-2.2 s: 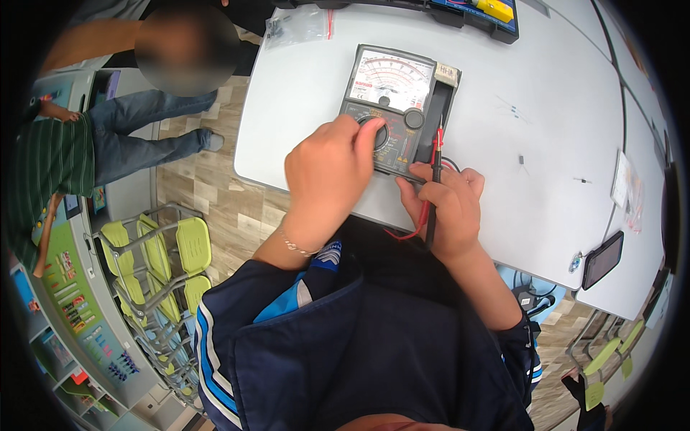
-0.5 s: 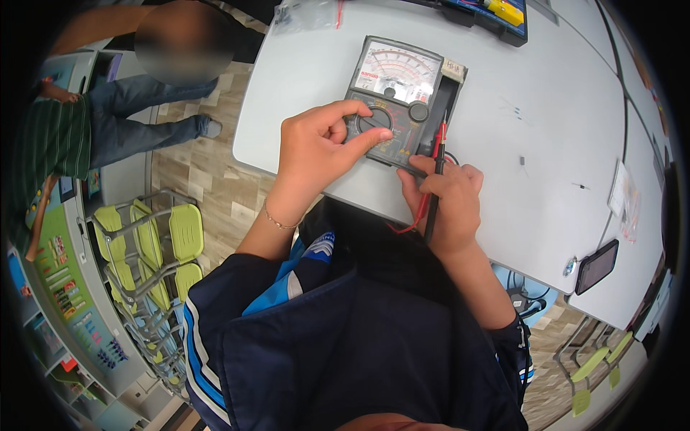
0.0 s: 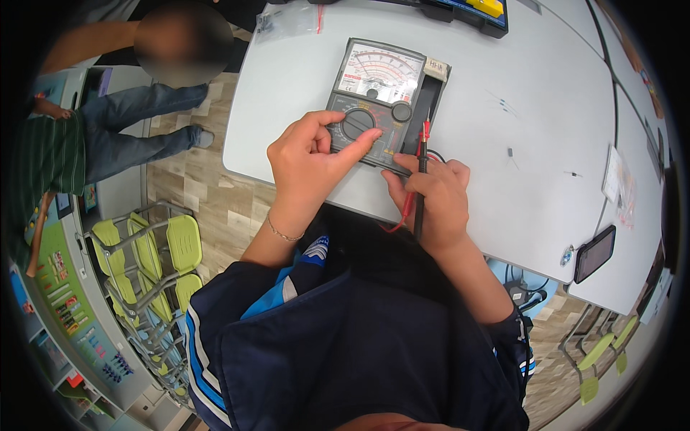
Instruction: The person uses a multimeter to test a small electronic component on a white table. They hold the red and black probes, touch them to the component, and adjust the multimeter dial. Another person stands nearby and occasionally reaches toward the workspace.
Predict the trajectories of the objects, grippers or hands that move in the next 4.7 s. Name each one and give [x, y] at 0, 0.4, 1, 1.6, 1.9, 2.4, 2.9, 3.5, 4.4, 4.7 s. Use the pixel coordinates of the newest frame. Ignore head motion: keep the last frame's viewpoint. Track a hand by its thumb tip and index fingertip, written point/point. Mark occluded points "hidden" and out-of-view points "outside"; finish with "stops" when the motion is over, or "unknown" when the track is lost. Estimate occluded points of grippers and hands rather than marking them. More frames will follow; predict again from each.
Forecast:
red test probe: [420, 153] [419, 154] [418, 154] [421, 170] [464, 204] [462, 200] [481, 201] stops
black test probe: [420, 187] [420, 188] [419, 188] [427, 213] [472, 260] [502, 235] [499, 211] stops
left hand: [367, 132]/[338, 116] [371, 132]/[342, 124] [366, 132]/[344, 118] [393, 178]/[416, 165] [440, 227]/[467, 230] [464, 197]/[474, 196] [480, 206]/[483, 203] stops
right hand: [388, 178]/[410, 184] [387, 178]/[410, 185] [386, 178]/[407, 184] [388, 208]/[413, 218] [429, 248]/[443, 264] [469, 235]/[495, 226] [490, 201]/[499, 196] stops

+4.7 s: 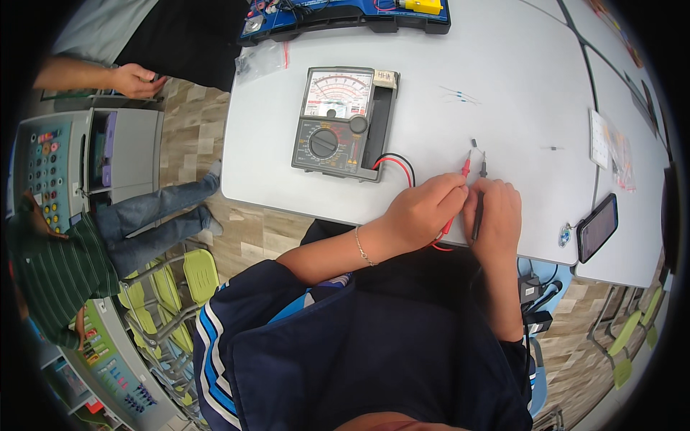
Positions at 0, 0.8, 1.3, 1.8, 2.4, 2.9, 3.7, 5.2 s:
red test probe: [458, 191] [455, 192] [453, 191] [454, 194] [459, 193] [460, 192] [399, 179] [419, 212]
black test probe: [480, 198] [473, 199] [475, 199] [476, 198] [481, 198] [482, 198] [492, 164] [489, 256]
small black capacitor: [473, 142] [473, 142] [473, 142] [473, 142] [473, 142] [473, 142] [475, 149] [458, 219]
left hand: [459, 199]/[459, 194] [454, 201]/[455, 197] [455, 199]/[454, 195] [455, 200]/[457, 196] [459, 203]/[461, 197] [459, 202]/[460, 197] [417, 186]/[427, 171] [443, 224]/[440, 217]
right hand: [469, 193]/[476, 188] [465, 194]/[469, 185] [466, 194]/[471, 187] [467, 194]/[472, 186] [470, 194]/[477, 188] [473, 192]/[479, 185] [480, 160]/[485, 155] [452, 240]/[471, 254]

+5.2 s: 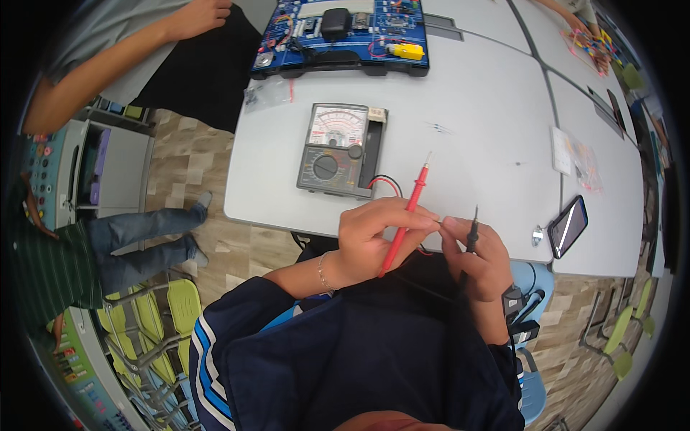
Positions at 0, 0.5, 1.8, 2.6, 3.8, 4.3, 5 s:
red test probe: [408, 218] [441, 205] [394, 192] [381, 182] [380, 178] [379, 179] [420, 179]
black test probe: [469, 251] [459, 234] [494, 148] [458, 163] [440, 163] [448, 165] [450, 202]
small black capacitor: [440, 221] [438, 216] hidden [479, 130] stops
left hand: [428, 227]/[425, 218] [422, 227]/[414, 218] [390, 217]/[378, 202] [388, 203]/[384, 195] [387, 204]/[386, 194] [388, 200]/[388, 192] [406, 224]/[430, 173]
right hand: [436, 244]/[453, 249] [433, 223]/[452, 234] [478, 144]/[485, 139] [448, 164]/[449, 156] [435, 171]/[434, 155] [444, 171]/[443, 157] [419, 221]/[443, 174]

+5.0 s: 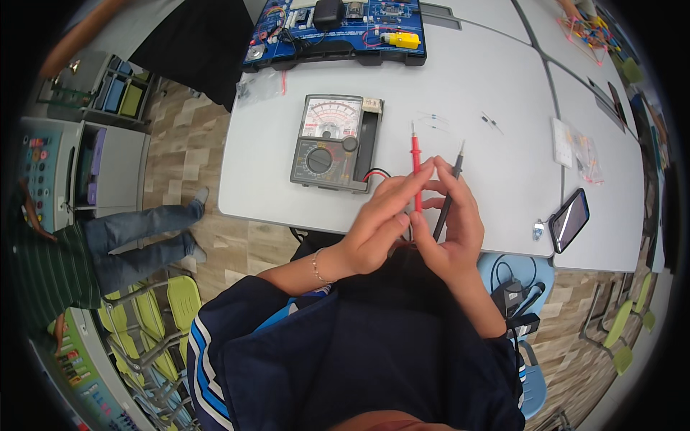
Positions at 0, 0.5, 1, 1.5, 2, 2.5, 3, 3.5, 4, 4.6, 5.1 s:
red test probe: [416, 172] [515, 149] [493, 137] [479, 227] stops
black test probe: [448, 195] [532, 154] [500, 140] [487, 198] stops
left hand: [403, 218]/[428, 165] [348, 185]/[348, 175] [319, 155]/[308, 163] [327, 156]/[307, 164] [314, 165]/[317, 156] [311, 165]/[321, 158] [313, 165]/[321, 157] [318, 167]/[324, 158] [304, 133]/[305, 123] [312, 82]/[318, 88] [312, 82]/[317, 87]
right hand: [417, 215]/[441, 166] [512, 162]/[520, 139] [501, 147]/[511, 150] [357, 198]/[357, 176] [360, 194]/[353, 180] [363, 192]/[357, 178] [363, 193]/[356, 177] [370, 184]/[363, 170] [402, 147]/[398, 134] [430, 122]/[441, 126] [427, 119]/[438, 123]

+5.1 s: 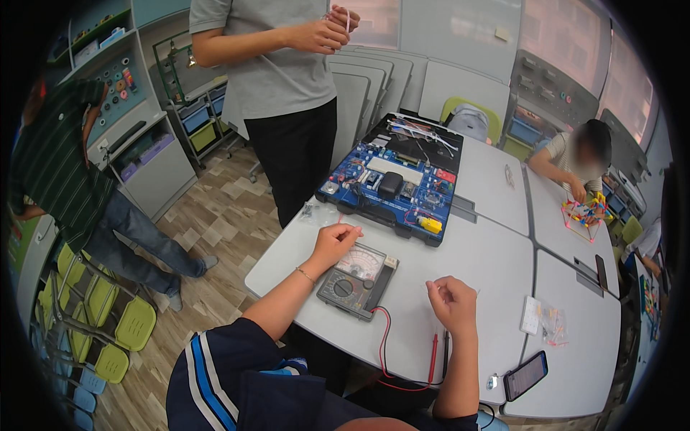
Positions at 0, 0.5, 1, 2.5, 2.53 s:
gray analog multimeter: [357, 280] [357, 280] [361, 279] [522, 267] [521, 268]
left hand: [359, 230]/[360, 235] [355, 228]/[355, 232] [360, 265]/[335, 248] [305, 210]/[293, 204] [301, 209]/[285, 201]
right hand: [428, 285]/[435, 290] [429, 285]/[435, 290] [406, 295]/[407, 287] [536, 283]/[528, 270] [535, 284]/[527, 271]

